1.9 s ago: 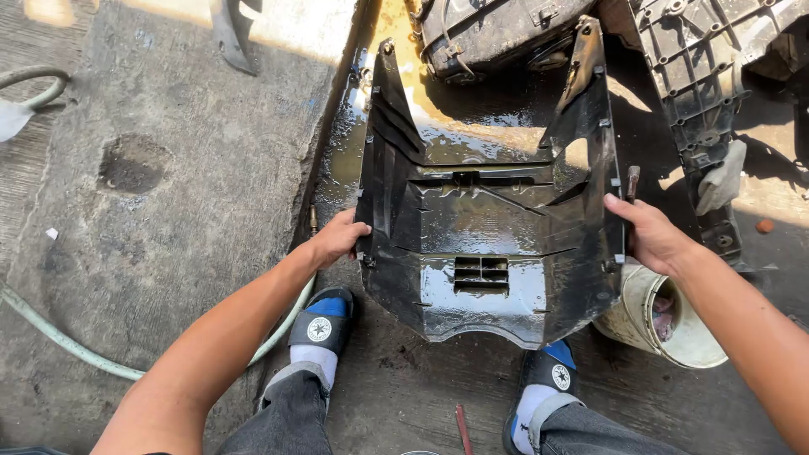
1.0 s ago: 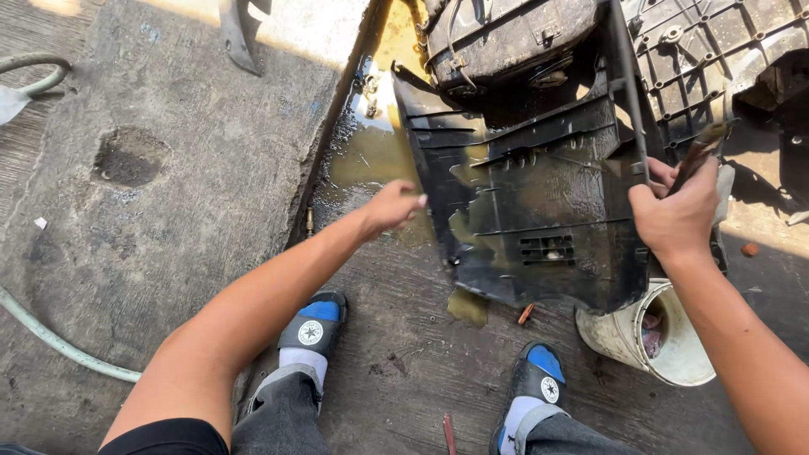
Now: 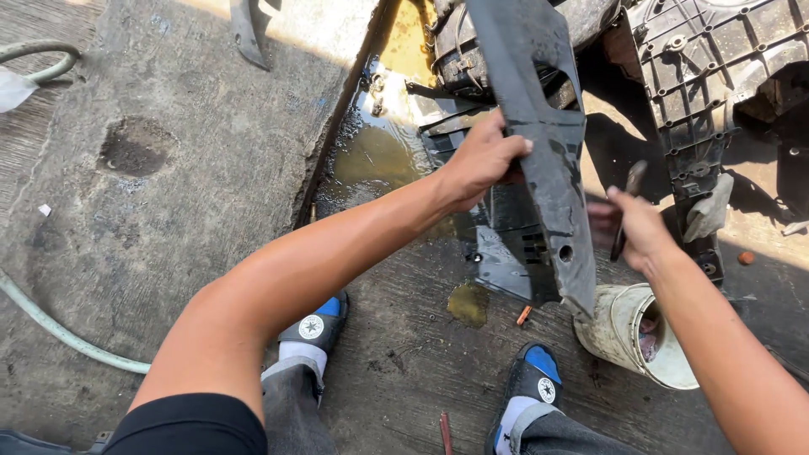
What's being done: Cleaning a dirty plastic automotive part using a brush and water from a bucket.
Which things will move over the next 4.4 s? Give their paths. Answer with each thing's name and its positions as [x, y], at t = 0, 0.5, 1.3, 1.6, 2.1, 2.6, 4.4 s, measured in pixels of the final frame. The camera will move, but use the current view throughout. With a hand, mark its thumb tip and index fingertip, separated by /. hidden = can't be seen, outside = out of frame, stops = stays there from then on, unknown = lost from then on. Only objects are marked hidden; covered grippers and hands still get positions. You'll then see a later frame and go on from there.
black plastic vehicle panel: [525, 171] [452, 150] [389, 187] [432, 176] [526, 228] [471, 218] [456, 237]
small dark-handled brush: [628, 205] [569, 270] [562, 268] [595, 230] [638, 174] [622, 237] [565, 245]
left hand: [525, 148]/[537, 130] [420, 167]/[425, 140] [306, 192]/[320, 164] [393, 185]/[404, 152] [566, 169]/[575, 156] [371, 241]/[379, 238] [358, 263]/[367, 237]
right hand: [617, 191]/[606, 196] [557, 244]/[563, 267] [544, 254]/[548, 262] [576, 218]/[580, 225] [591, 215]/[634, 196] [583, 249]/[607, 244] [597, 256]/[589, 243]

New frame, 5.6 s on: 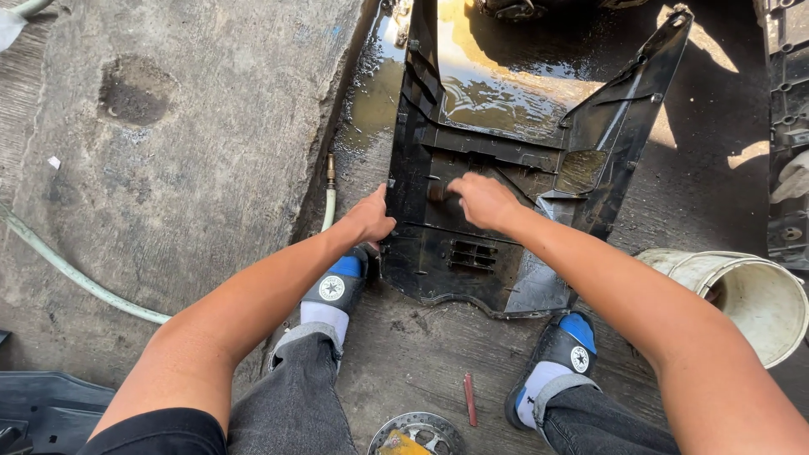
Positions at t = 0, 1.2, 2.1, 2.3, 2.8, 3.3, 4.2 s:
black plastic vehicle panel: [508, 183] [489, 220] [492, 208] [491, 203] stops
small dark-handled brush: [444, 191] [445, 175] [426, 171] [434, 175] [433, 170] [448, 171] [436, 172]
right hand: [464, 202]/[455, 191] [470, 181]/[452, 177] [421, 192]/[425, 174] [427, 190]/[434, 173] [431, 185]/[440, 172] [438, 187]/[452, 177] [433, 181]/[441, 177]

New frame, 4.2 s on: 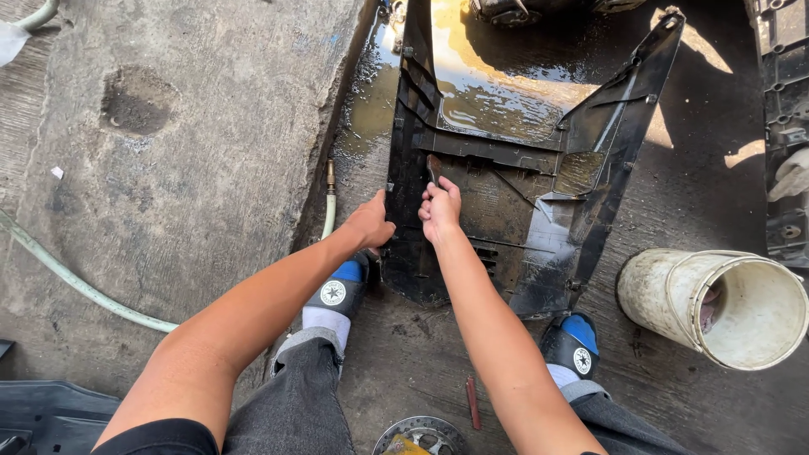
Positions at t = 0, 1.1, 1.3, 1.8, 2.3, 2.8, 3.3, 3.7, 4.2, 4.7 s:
small dark-handled brush: [435, 173] [441, 171] [440, 175] [440, 172] [438, 172] [444, 173] [453, 174] stops
right hand: [433, 183]/[440, 178] [434, 180]/[452, 175] [439, 182]/[453, 174] [435, 179]/[450, 175] [438, 194]/[437, 174] [438, 186]/[442, 169] [449, 191]/[452, 175] [452, 184]/[458, 175] [451, 191]/[456, 181] [451, 192]/[457, 174]

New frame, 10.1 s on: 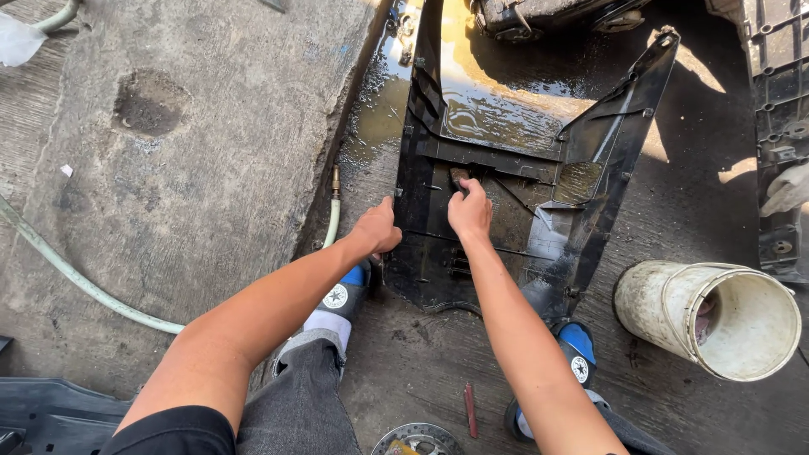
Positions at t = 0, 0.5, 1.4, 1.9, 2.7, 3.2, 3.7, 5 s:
small dark-handled brush: [460, 182] [461, 186] [504, 193] [477, 216] [468, 215] [455, 214] [444, 217] [482, 233]
right hand: [459, 198]/[459, 185] [464, 200]/[462, 189] [528, 198]/[518, 190] [495, 219]/[488, 216] [487, 213]/[478, 213] [475, 216]/[468, 216] [461, 221]/[454, 221] [501, 228]/[492, 230]

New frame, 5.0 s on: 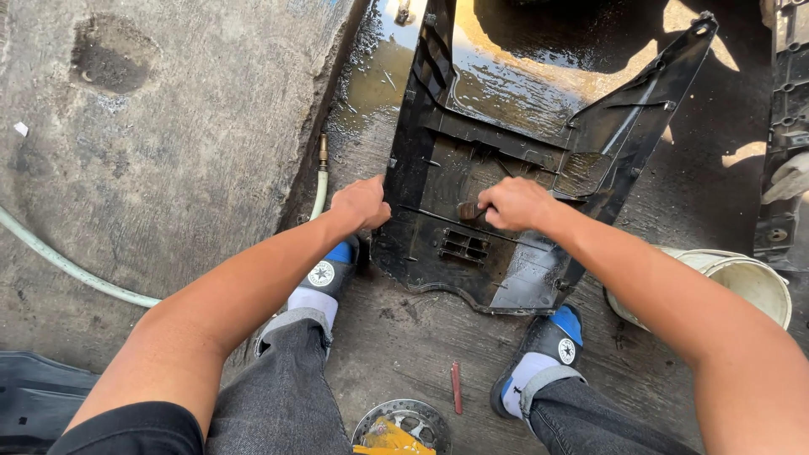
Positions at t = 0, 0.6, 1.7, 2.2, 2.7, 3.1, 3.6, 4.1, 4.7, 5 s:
small dark-handled brush: [474, 210] [470, 198] [484, 219] [485, 217] [478, 208] [481, 209] [489, 217] [538, 199] [507, 231] [504, 230]
right hand: [494, 206]/[484, 207] [492, 202]/[484, 201] [499, 215]/[491, 214] [493, 209]/[487, 209] [493, 206]/[487, 204] [495, 206]/[489, 204] [499, 210]/[491, 208] [559, 207]/[542, 192] [539, 243]/[525, 235] [528, 233]/[521, 233]

